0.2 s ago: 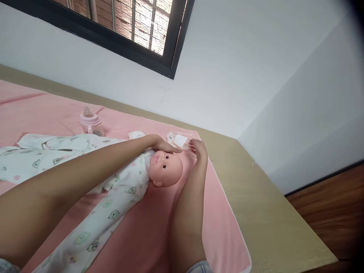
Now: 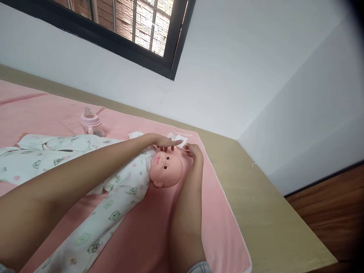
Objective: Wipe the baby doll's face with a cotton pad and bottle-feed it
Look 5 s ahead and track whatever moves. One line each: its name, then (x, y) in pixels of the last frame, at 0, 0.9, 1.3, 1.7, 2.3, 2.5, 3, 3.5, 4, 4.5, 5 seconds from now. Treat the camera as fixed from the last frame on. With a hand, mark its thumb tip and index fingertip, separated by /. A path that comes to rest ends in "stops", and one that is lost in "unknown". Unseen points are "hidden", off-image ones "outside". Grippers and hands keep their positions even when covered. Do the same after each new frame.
white cotton pad: (181, 141) (172, 138) (147, 152) (149, 146) (145, 140) (143, 139) (150, 161) (151, 164) (150, 162) (150, 157) (153, 155)
left hand: (183, 144)/(173, 152) (161, 130)/(165, 127) (143, 154)/(149, 150) (140, 149)/(144, 149) (145, 136)/(148, 135) (144, 137)/(144, 138) (149, 158)/(147, 162) (151, 161)/(149, 166) (149, 158)/(150, 162) (150, 153)/(149, 158) (151, 152)/(154, 157)
right hand: (185, 145)/(185, 146) (176, 129)/(179, 132) (153, 150)/(159, 141) (148, 140)/(152, 129) (145, 136)/(148, 116) (158, 135)/(162, 119) (173, 144)/(173, 141) stops

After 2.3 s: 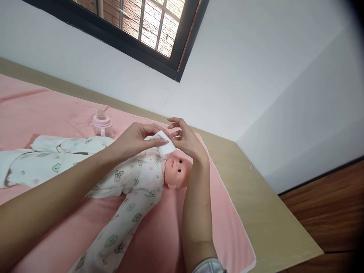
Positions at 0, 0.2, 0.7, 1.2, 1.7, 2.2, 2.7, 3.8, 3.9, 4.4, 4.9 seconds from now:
white cotton pad: (164, 144) (162, 143) (165, 164) (166, 167) (165, 165) (165, 159) (168, 158) (170, 158) (170, 158) (168, 157) (167, 165)
left hand: (169, 142)/(169, 140) (168, 142)/(165, 143) (166, 161)/(163, 164) (168, 164)/(165, 169) (166, 161)/(165, 165) (167, 157)/(164, 161) (168, 156)/(169, 160) (166, 155)/(172, 161) (165, 155)/(172, 161) (165, 154)/(168, 161) (164, 165)/(162, 170)
right hand: (166, 141)/(168, 121) (176, 140)/(178, 124) (182, 146)/(181, 143) stops

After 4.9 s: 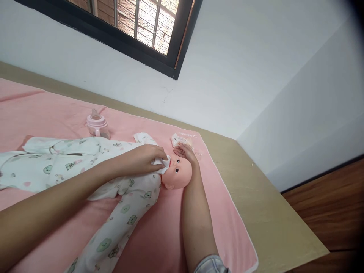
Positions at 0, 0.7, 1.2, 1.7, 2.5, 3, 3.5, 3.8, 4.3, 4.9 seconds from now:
white cotton pad: (163, 165) (163, 162) (164, 159) (166, 156) (169, 158) (168, 157) (152, 135) (149, 137) (170, 137) (186, 135)
left hand: (160, 165)/(158, 170) (163, 162)/(165, 165) (163, 158)/(164, 161) (164, 156)/(167, 159) (165, 157)/(171, 163) (163, 156)/(171, 161) (153, 141)/(158, 144) (147, 138)/(150, 141) (135, 126)/(141, 125) (104, 105)/(108, 104)
right hand: (179, 144)/(180, 144) (179, 144)/(180, 144) (179, 144)/(179, 145) (179, 144)/(179, 144) (180, 145)/(179, 144) (179, 145)/(179, 144) (187, 132)/(184, 135) (156, 141)/(153, 147) (175, 134)/(174, 136) (189, 138)/(188, 133)

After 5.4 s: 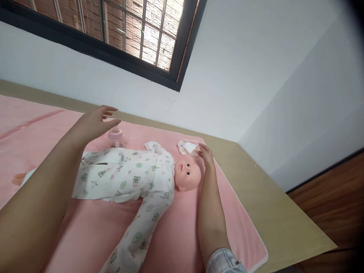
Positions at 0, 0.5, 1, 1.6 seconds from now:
pink baby bottle: (116, 137) (116, 134) (116, 131) (157, 138)
clear bottle cap: hidden (202, 158) (204, 154) (193, 124)
right hand: (201, 147)/(199, 144) (203, 157)/(202, 152) (203, 155)/(209, 150) (192, 126)/(197, 114)

